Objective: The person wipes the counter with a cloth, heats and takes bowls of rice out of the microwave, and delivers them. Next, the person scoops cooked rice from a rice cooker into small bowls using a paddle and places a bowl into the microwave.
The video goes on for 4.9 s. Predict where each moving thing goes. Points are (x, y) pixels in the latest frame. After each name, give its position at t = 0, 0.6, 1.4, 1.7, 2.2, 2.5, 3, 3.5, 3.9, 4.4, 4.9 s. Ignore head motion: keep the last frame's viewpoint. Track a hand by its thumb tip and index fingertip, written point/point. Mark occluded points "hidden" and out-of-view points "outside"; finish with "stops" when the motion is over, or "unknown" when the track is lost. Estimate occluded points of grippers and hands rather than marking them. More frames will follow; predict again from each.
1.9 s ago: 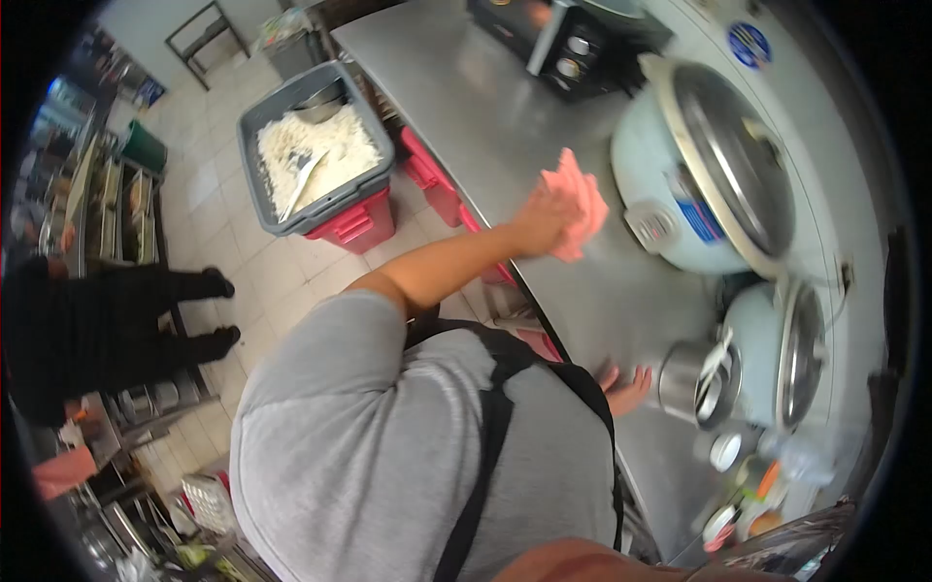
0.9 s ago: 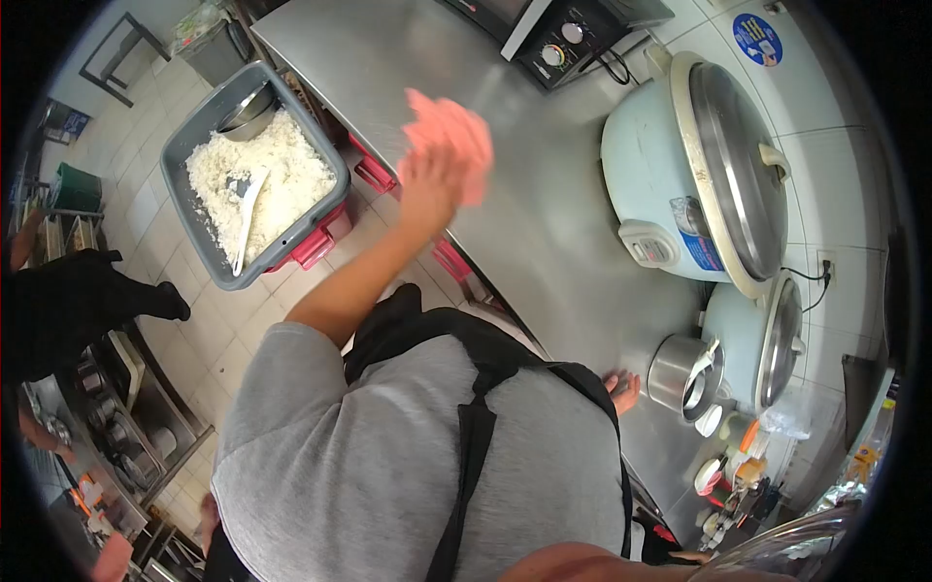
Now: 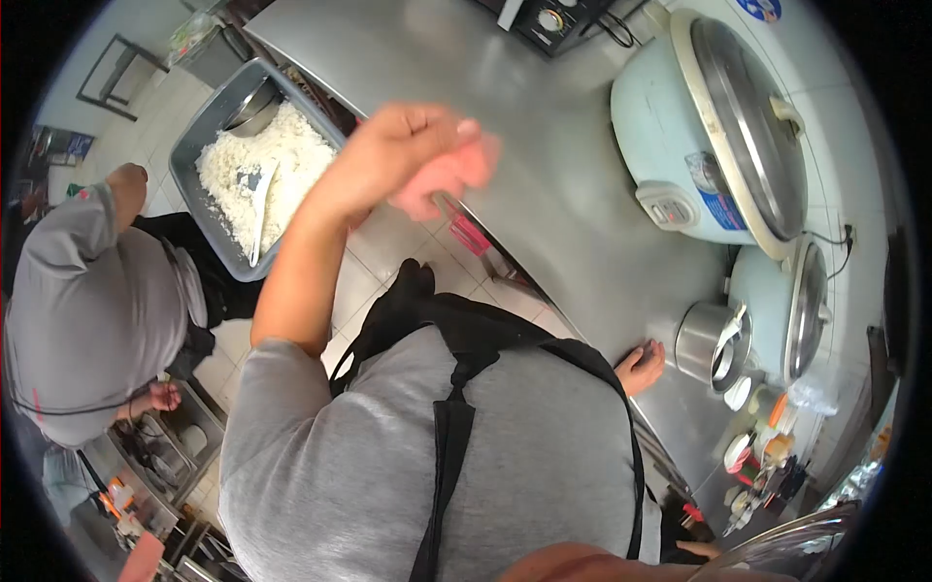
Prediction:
pink cleaning cloth: (449, 172) (509, 177) (397, 133) (403, 78) (492, 134) stops
left hand: (474, 126)/(477, 152) (532, 204)/(542, 162) (378, 145)/(408, 112) (399, 60)/(397, 39) (496, 161)/(499, 120) stops

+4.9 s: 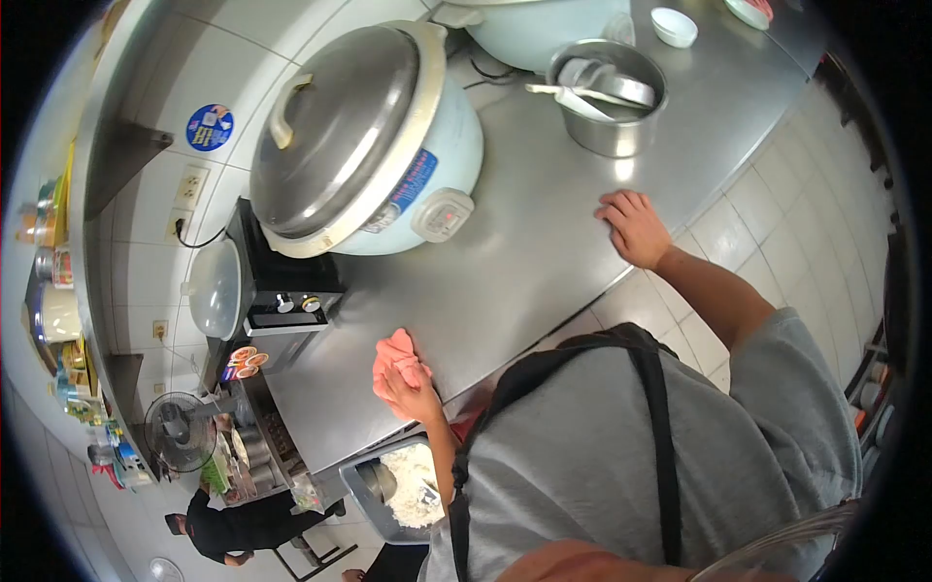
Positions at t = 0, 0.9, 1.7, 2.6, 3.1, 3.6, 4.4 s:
pink cleaning cloth: (398, 365) (398, 364) (399, 361) (397, 367) (400, 366) (404, 348) (437, 320)
left hand: (416, 367)/(391, 366) (417, 367)/(392, 364) (415, 367)/(392, 363) (411, 372)/(387, 364) (413, 373)/(386, 366) (421, 348)/(392, 344) (358, 310)/(345, 312)
right hand: (618, 229)/(604, 215) (618, 229)/(604, 216) (611, 232)/(590, 213) (597, 235)/(573, 215) (597, 235)/(576, 214) (595, 238)/(575, 217) (586, 233)/(570, 211)

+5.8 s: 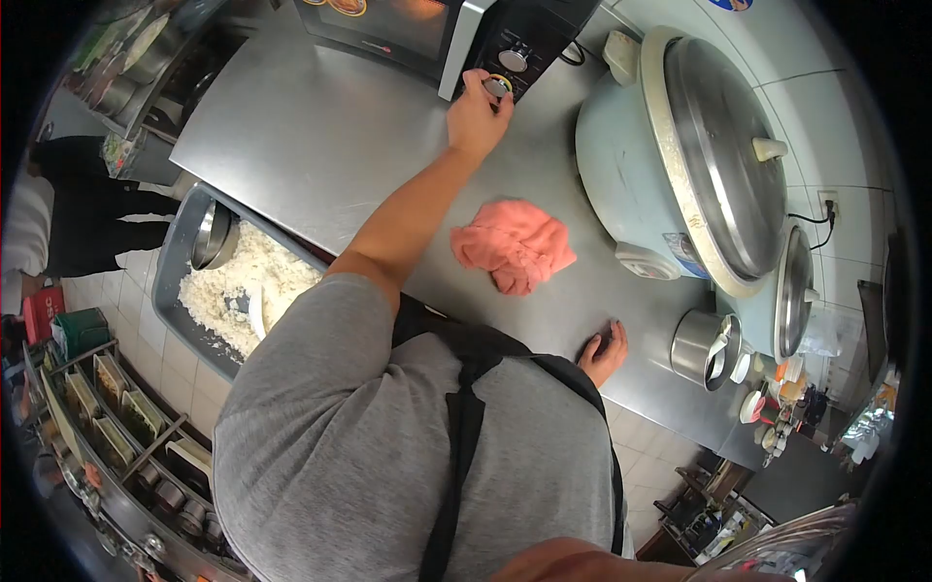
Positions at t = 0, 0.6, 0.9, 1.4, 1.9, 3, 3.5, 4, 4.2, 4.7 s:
black microwave door: (390, 32) (390, 32) (390, 32) (390, 32) (390, 32) (386, 14) (390, 13) (391, 16) stops
left hand: (509, 97)/(484, 80) (467, 132)/(446, 103) (310, 210)/(294, 179) (319, 236)/(293, 193) (319, 238)/(294, 195) (501, 28)/(480, 19) (495, 30)/(471, 27) stops
right hand: (599, 338)/(615, 323) (574, 257)/(570, 255) (525, 116)/(507, 111) (515, 88)/(488, 79) stops

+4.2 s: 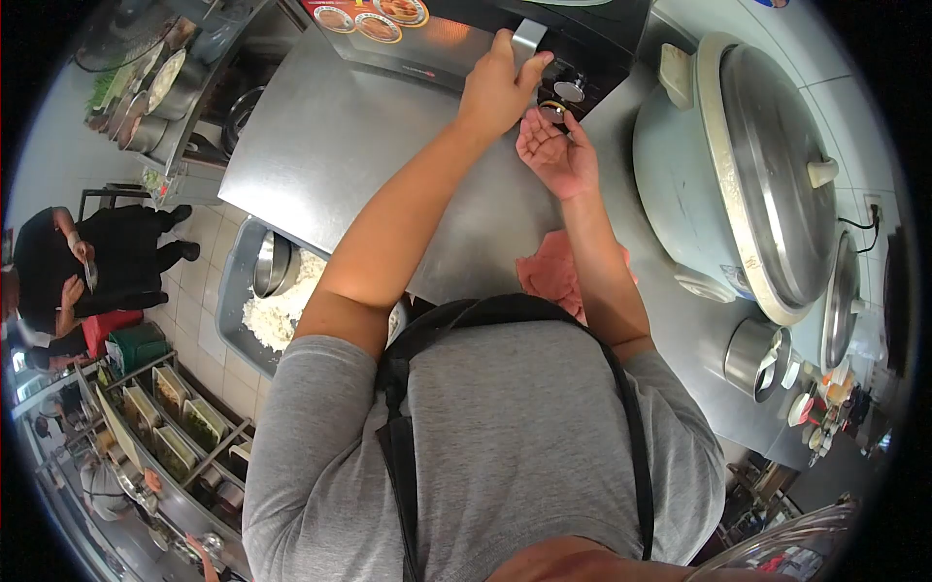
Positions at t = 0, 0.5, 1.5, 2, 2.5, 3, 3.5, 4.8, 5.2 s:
black microwave door: (428, 41) (427, 45) (429, 53) (306, 146) (282, 160) (278, 142) stops
small white bowl of rice: hidden hidden hidden (402, 24) (404, 19) (400, 27) (549, 236) (584, 215) (586, 213)
small white bowl of rice: hidden hidden hidden (476, 13) (476, 13) (476, 13) (488, 15) (506, 198) (529, 210)
left hand: (552, 59)/(513, 51) (554, 61)/(513, 57) (562, 71)/(519, 68) (301, 247)/(261, 203) (252, 233)/(214, 231) (288, 285)/(212, 298) (507, 37)/outside (507, 235)/(486, 143) (465, 4)/outside
right hand: (568, 114)/(540, 111) (566, 113)/(540, 110) (577, 127)/(537, 119) (485, 121)/(491, 101) (388, 43)/(452, 0) (384, 48)/(452, 5) (542, 273)/(609, 221) (556, 241)/(633, 219) (558, 238)/(637, 216)

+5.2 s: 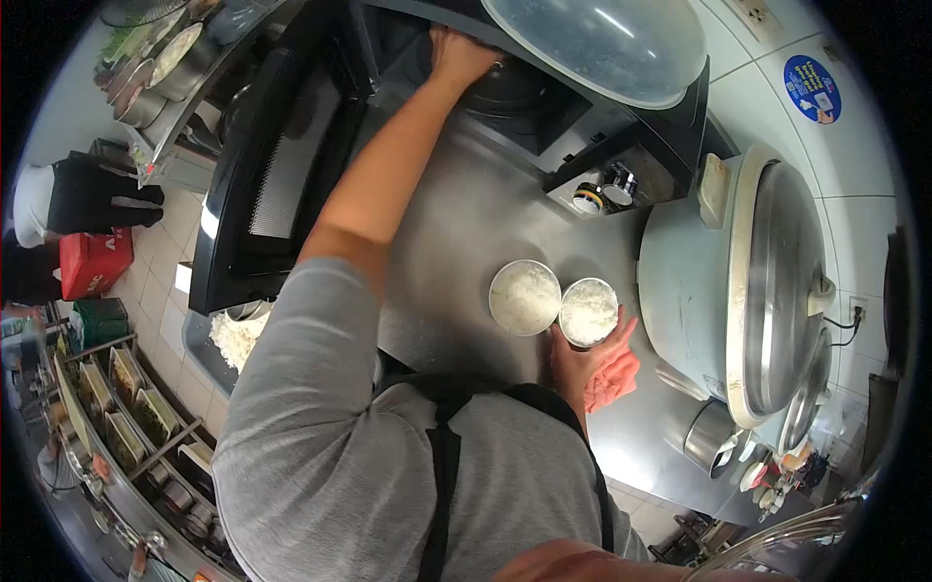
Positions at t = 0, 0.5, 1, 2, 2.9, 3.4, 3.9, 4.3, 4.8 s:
pink cleaning cloth: (613, 378) (613, 378) (613, 378) (613, 378) (607, 371) (555, 432) (586, 503) (531, 549) (628, 442)
black microwave door: (278, 172) (278, 172) (278, 172) (291, 158) (462, 94) stops
small white bowl of rice: hidden hidden (459, 152) (485, 354) stops
left hand: (513, 54)/(471, 1) (521, 49)/(496, 8) (476, 188)/(427, 112) (223, 294)/(227, 281) (542, 185)/(535, 168) (580, 437)/(584, 445) (614, 445)/(605, 460) (620, 444)/(621, 458) (503, 468)/(565, 402)
right hand: (553, 328)/(635, 318) (554, 321)/(632, 315) (556, 329)/(627, 316) (565, 310)/(637, 304) (594, 381)/(618, 370) (566, 457)/(577, 450) (600, 522)/(615, 511) (552, 532)/(546, 539) (632, 443)/(678, 445)

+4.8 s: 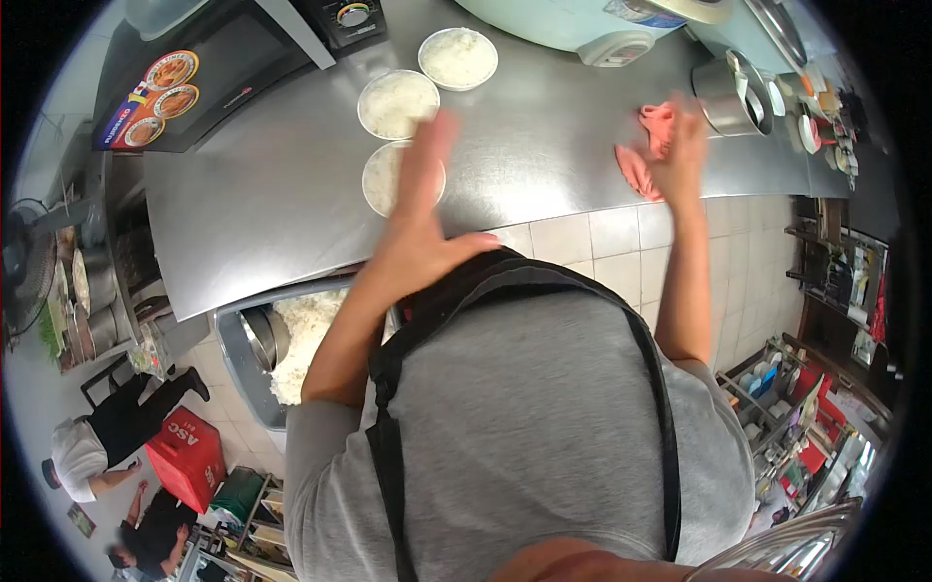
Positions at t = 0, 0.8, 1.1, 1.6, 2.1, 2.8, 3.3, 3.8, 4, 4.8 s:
pink cleaning cloth: (647, 151) (663, 142) (663, 142) (663, 142) (663, 142) hidden hidden hidden hidden hidden
small white bowl of rice: (457, 58) (452, 57) (479, 78) (660, 197) (787, 245) (824, 293) (843, 282) (853, 248) (855, 237) (849, 137)
small white bowl of rice: (393, 179) (413, 178) (416, 180) (554, 200) (765, 196) (833, 205) (842, 195) (848, 192) (856, 199) (845, 131)
left hand: (493, 246)/(447, 121) (432, 213)/(381, 128) (436, 211)/(395, 133) (574, 235)/(557, 152) (764, 223)/(787, 175) (830, 214)/(843, 198) (840, 203)/(851, 191) (847, 198)/(854, 186) (854, 204)/(861, 195) (845, 137)/(847, 125)
right hand: (636, 137)/(673, 94) (445, 94)/(480, 7) (474, 115)/(510, 35) (656, 236)/(695, 168) (779, 259)/(805, 243) (820, 287)/(829, 308) (839, 278)/(846, 294) (850, 246)/(854, 256) (852, 235)/(857, 244) (845, 135)/(852, 138)

